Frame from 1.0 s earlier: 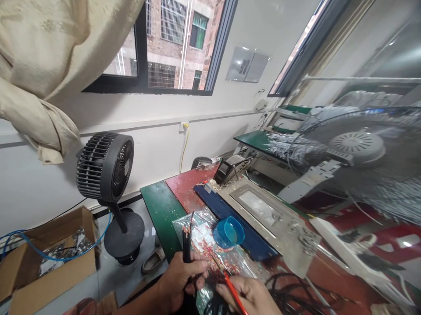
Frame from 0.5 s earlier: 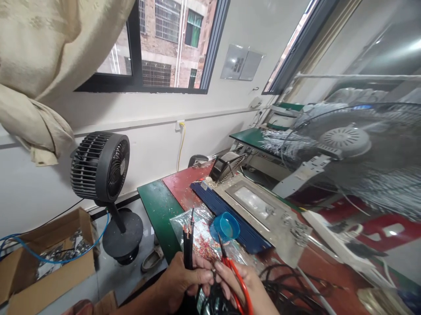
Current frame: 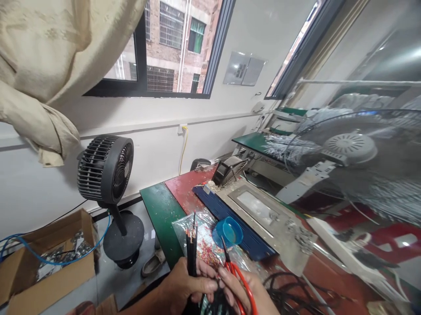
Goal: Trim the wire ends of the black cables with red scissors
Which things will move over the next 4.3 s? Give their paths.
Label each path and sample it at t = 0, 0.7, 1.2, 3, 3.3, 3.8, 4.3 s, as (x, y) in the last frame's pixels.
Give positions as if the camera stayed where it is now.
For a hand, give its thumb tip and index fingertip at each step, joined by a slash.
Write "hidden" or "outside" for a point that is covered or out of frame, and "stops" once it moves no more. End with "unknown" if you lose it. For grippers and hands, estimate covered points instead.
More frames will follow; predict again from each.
red-handled scissors: (234, 274) (232, 274) (232, 274) (268, 270) (261, 242) (250, 236) (286, 225)
bundle of black cables: (192, 261) (191, 259) (195, 261) (179, 252) (184, 253) stops
single black cable: hidden hidden hidden (258, 284) (262, 270) (250, 268) (289, 258)
left hand: (218, 283)/(219, 284) (215, 273)/(215, 285) (217, 280)/(217, 291) (197, 251)/(196, 266) (190, 245)/(193, 265) (193, 251)/(194, 265) (193, 249)/(195, 266)
right hand: (218, 266)/(224, 294) (217, 264)/(214, 288) (217, 265)/(216, 289) (246, 263)/(244, 250) (245, 226)/(254, 244) (239, 228)/(241, 240) (270, 212)/(274, 226)

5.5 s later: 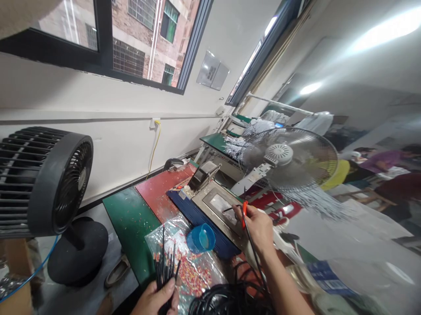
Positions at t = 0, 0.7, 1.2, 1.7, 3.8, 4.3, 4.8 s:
red-handled scissors: (245, 211) (243, 210) (244, 209) (248, 213) (267, 280) outside outside
bundle of black cables: (165, 277) (165, 276) (164, 276) (165, 277) hidden hidden (186, 312)
single black cable: (253, 249) (251, 248) (251, 247) (255, 249) outside hidden hidden
right hand: (236, 204)/(236, 212) (235, 206)/(235, 210) (235, 206)/(236, 211) (238, 204)/(238, 212) (264, 264)/(247, 262) outside outside

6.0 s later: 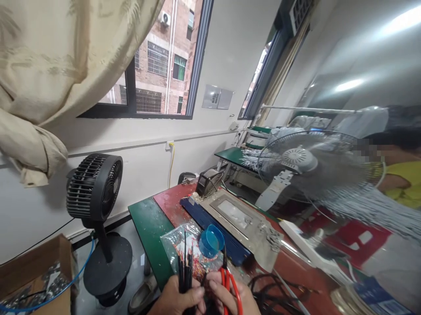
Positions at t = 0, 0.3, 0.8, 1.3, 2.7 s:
red-handled scissors: (228, 279) (229, 279) (229, 280) (226, 281) (221, 287)
bundle of black cables: (185, 277) (185, 278) (185, 281) (188, 289) (182, 271)
left hand: (204, 286)/(202, 308) (205, 289)/(203, 309) (206, 295)/(200, 297) (209, 305)/outside (203, 278)/(200, 282)
right hand: (210, 280)/(204, 283) (212, 280)/(206, 278) (212, 278)/(207, 279) (210, 279)/(206, 280) (203, 290)/(203, 295)

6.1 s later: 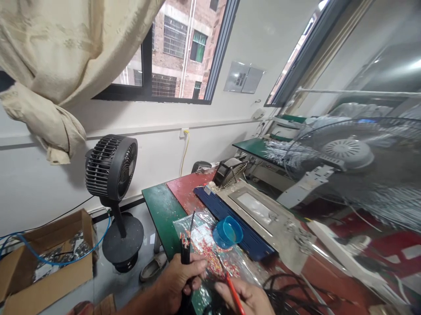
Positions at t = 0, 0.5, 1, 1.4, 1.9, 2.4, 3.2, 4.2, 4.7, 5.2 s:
red-handled scissors: hidden (238, 283) (233, 284) (236, 281) (234, 282) (235, 282) (238, 277) hidden hidden (272, 261)
bundle of black cables: (186, 257) (193, 267) (195, 270) (195, 268) (194, 264) (198, 271) (193, 266) (189, 258) (186, 251) (185, 249)
left hand: (207, 261)/(206, 266) (220, 282)/(217, 287) (218, 282)/(219, 295) (218, 280)/(218, 293) (216, 272)/(217, 285) (221, 281)/(218, 301) (215, 276)/(215, 284) (211, 264)/(206, 272) (198, 241)/(209, 258) (199, 246)/(203, 266)

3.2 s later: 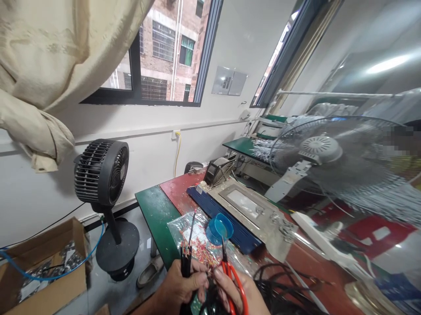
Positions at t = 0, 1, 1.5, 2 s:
red-handled scissors: (229, 271) hidden hidden (259, 252)
bundle of black cables: (186, 265) (182, 258) (179, 252) (179, 249)
left hand: (207, 272)/(208, 281) (204, 262)/(199, 270) (191, 240)/(201, 256) (191, 245)/(196, 265)

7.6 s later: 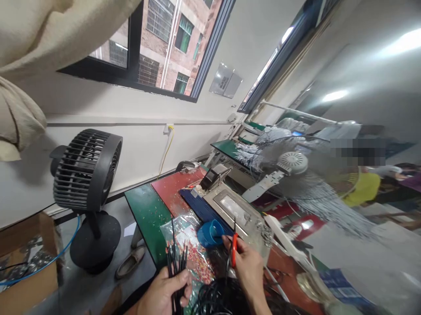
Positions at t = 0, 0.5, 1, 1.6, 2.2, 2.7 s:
red-handled scissors: (234, 247) hidden hidden (226, 280) (223, 273) hidden
bundle of black cables: (176, 270) (177, 270) (185, 279) (192, 274) (185, 265) (181, 262)
left hand: (188, 271)/(192, 267) (188, 268)/(194, 278) (199, 283)/(202, 288) (209, 280)/(210, 299) (201, 266)/(197, 270) (199, 261)/(194, 266)

